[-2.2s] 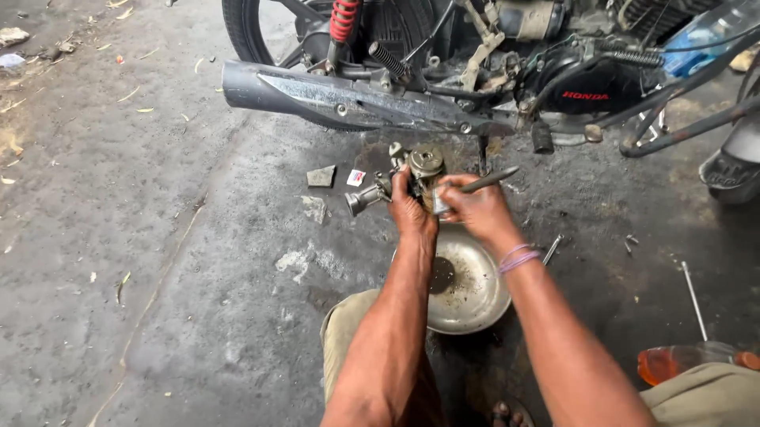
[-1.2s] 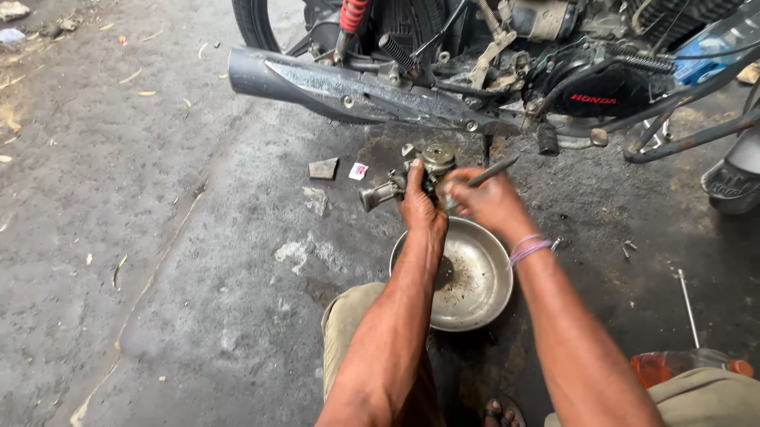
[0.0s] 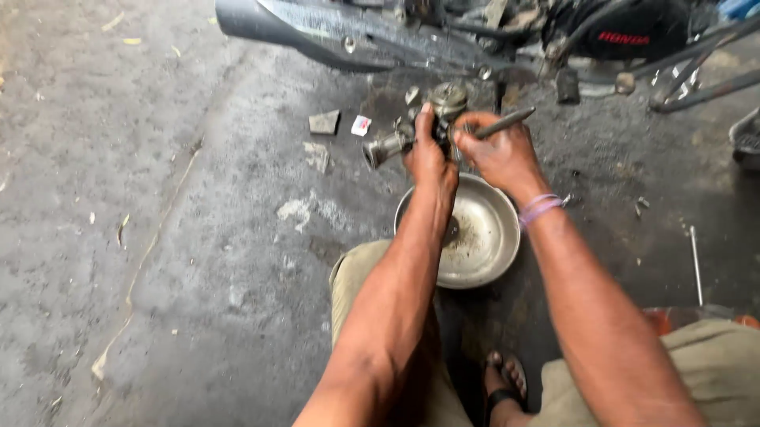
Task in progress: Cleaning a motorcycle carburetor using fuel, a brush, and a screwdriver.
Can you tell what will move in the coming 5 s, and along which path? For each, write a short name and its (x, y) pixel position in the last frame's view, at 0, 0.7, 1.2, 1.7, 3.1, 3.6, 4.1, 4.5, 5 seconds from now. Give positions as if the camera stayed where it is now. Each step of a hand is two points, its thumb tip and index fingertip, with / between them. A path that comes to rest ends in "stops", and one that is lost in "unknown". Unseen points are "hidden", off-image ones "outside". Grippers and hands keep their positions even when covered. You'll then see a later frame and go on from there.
dark-handled paintbrush: (484, 130) (563, 101) (505, 111) (508, 110) (511, 103) (493, 123) (476, 141) (464, 154) (467, 132)
left hand: (426, 108)/(432, 112) (408, 111)/(432, 101) (420, 114)/(415, 107) (423, 118)/(408, 106) (428, 104)/(441, 110) unknown
right hand: (462, 130)/(466, 123) (530, 86)/(531, 88) (462, 112)/(466, 111) (477, 99)/(478, 109) (494, 83)/(494, 92) (465, 142)/(468, 143) (451, 158)/(451, 157) (459, 132)/(456, 130) (456, 121)/(457, 116)

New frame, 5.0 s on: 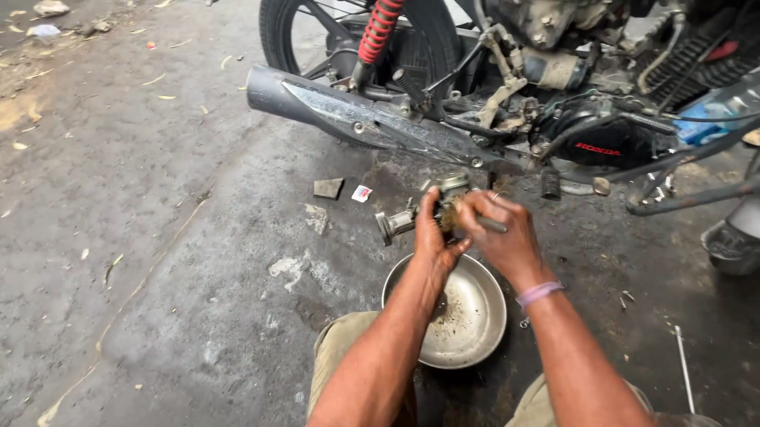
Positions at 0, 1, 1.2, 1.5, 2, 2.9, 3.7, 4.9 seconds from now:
dark-handled paintbrush: (475, 218) (446, 304) (474, 283) (499, 219) (490, 217) (488, 221) (513, 213) (506, 225)
left hand: (432, 190)/(447, 195) (416, 190)/(439, 193) (415, 193)/(435, 196) (434, 199)/(445, 197) (433, 199)/(444, 194) (429, 194)/(437, 191) (420, 196)/(437, 192) (428, 196)/(465, 193)
right hand: (466, 208)/(467, 204) (439, 301)/(437, 305) (463, 279)/(466, 283) (489, 216)/(492, 201) (468, 214)/(470, 202) (467, 222)/(465, 210) (480, 201)/(483, 187) (474, 219)/(467, 211)

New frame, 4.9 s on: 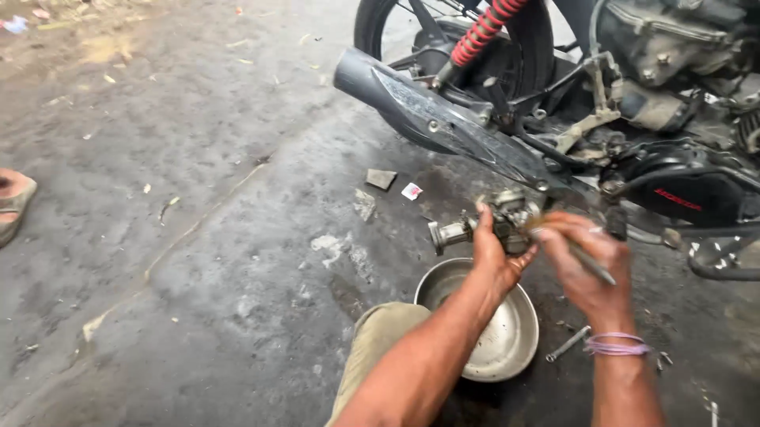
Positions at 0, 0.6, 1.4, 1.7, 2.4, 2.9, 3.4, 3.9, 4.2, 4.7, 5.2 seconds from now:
metal carburetor: (501, 221) (497, 222) (495, 212) (500, 212) (524, 219) (503, 204) (497, 218) (486, 229) (491, 235) (497, 241) (497, 243)
dark-handled paintbrush: (570, 247) (545, 253) (585, 265) (603, 247) (607, 254) (507, 297) (450, 318) (534, 232) (537, 250) (537, 254) (531, 260)
left hand: (478, 206)/(517, 211) (479, 207)/(513, 215) (471, 193)/(509, 201) (471, 190)/(519, 200) (503, 195)/(542, 223) (491, 196)/(504, 197) (481, 201)/(491, 203) (482, 210)/(497, 220) (488, 218)/(503, 234) (490, 222)/(501, 235) (493, 222)/(502, 237)
right hand: (537, 234)/(530, 224) (538, 234)/(535, 228) (575, 240)/(566, 245) (589, 221)/(580, 221) (590, 235)/(581, 237) (520, 274)/(505, 288) (452, 312)/(453, 316) (525, 220)/(520, 218) (513, 241)/(509, 235) (512, 245)/(509, 240) (526, 240)/(523, 236)

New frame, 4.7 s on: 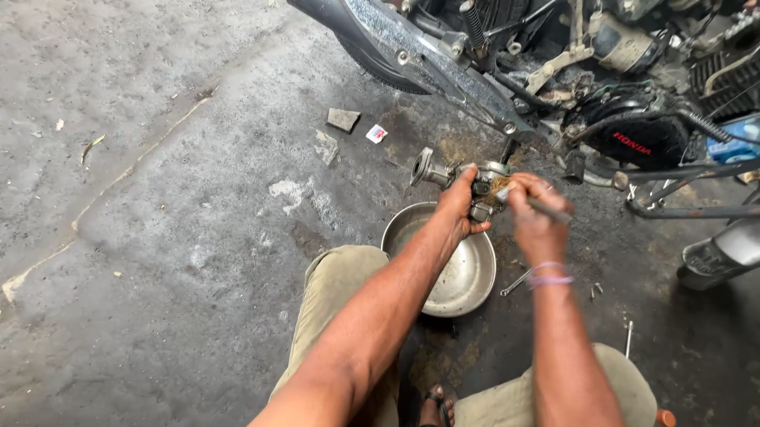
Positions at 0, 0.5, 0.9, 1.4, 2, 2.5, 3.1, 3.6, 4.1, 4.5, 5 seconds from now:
metal carburetor: (480, 187) (479, 190) (485, 183) (465, 172) (466, 173) (472, 182) (476, 169) (484, 167) (475, 170) stops
dark-handled paintbrush: (528, 200) (520, 207) (601, 194) (509, 206) (525, 191) (529, 197) (539, 195) (537, 199) (529, 205) (516, 210) (535, 203)
left hand: (473, 167)/(483, 181) (477, 167)/(484, 183) (469, 158)/(497, 178) (470, 157)/(484, 161) (471, 161)/(495, 168) (478, 165)/(499, 171) (483, 156)/(500, 166) (471, 156)/(505, 171) (478, 156)/(493, 168) (485, 160)/(493, 174) (480, 162)/(490, 176)
right hand: (502, 192)/(499, 186) (516, 186)/(512, 181) (578, 168)/(586, 158) (500, 190)/(509, 176) (510, 193)/(504, 172) (510, 190)/(511, 178) (532, 178)/(532, 166) (524, 183)/(528, 172) (514, 188)/(515, 183) (514, 198)/(510, 187) (512, 193)/(507, 186)

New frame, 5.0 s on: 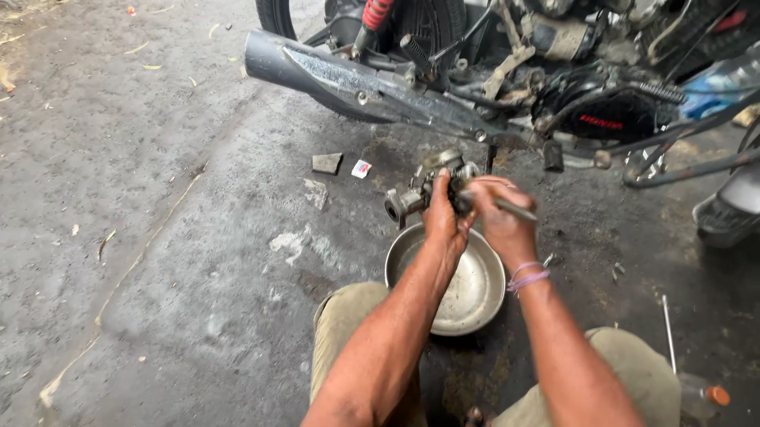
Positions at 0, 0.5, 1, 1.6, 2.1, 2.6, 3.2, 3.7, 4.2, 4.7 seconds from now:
metal carburetor: (437, 185) (443, 190) (459, 172) (452, 166) (451, 171) (452, 181) (466, 200) (457, 193) (458, 192) (459, 181)
dark-handled paintbrush: (494, 202) (540, 204) (602, 193) (591, 203) (529, 178) (544, 155) (532, 169) (539, 168) (571, 164) (527, 193)
left hand: (440, 173)/(455, 184) (438, 173)/(454, 180) (441, 173)/(471, 155) (442, 172)/(467, 153) (448, 172)/(459, 166) (449, 182)/(460, 178) (456, 185)/(468, 184) (448, 180)/(467, 182) (441, 176)/(482, 186) (439, 171)/(484, 177)
right hand: (470, 197)/(464, 192) (521, 178)/(514, 176) (581, 187)/(579, 178) (568, 187)/(566, 182) (516, 154)/(513, 150) (513, 151)/(513, 149) (508, 154)/(509, 158) (516, 156)/(520, 158) (544, 154)/(547, 154) (516, 173)/(510, 174)

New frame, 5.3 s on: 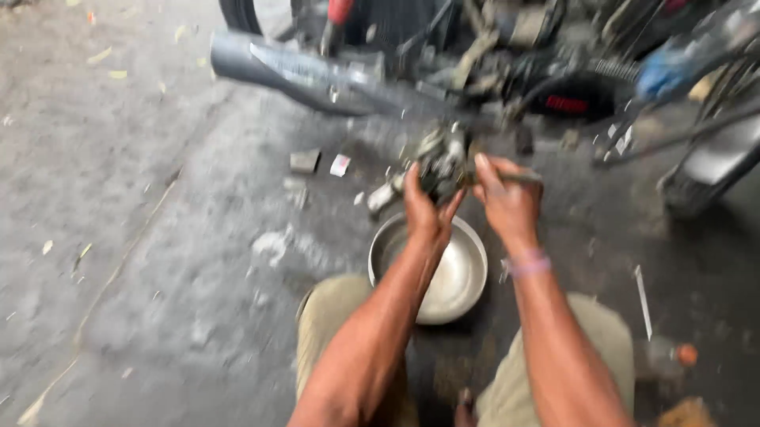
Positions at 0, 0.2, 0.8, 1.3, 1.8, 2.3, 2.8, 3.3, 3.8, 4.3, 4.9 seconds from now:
metal carburetor: (432, 168) (436, 162) (440, 175) (438, 181) (413, 169) (413, 184) (421, 186) (419, 186) (431, 194) (422, 193) (432, 198)
dark-handled paintbrush: (499, 178) (502, 169) (504, 182) (505, 183) (502, 215) (436, 265) (449, 272) (501, 175) (506, 191) (473, 201) (487, 208)
left hand: (416, 171)/(449, 165) (417, 169)/(450, 164) (421, 165)/(465, 172) (429, 163)/(464, 177) (396, 156)/(437, 163) (401, 167)/(422, 169) (404, 174)/(426, 170) (411, 175)/(431, 167) (417, 178)/(437, 175) (420, 180)/(430, 180) (423, 182)/(433, 180)
right hand: (483, 165)/(484, 168) (488, 161)/(485, 166) (493, 185)/(488, 162) (492, 192)/(487, 169) (486, 222)/(485, 207) (437, 256)/(437, 255) (453, 251)/(451, 252) (486, 159)/(482, 169) (488, 175)/(485, 176) (454, 195)/(457, 188) (465, 197)/(465, 192)

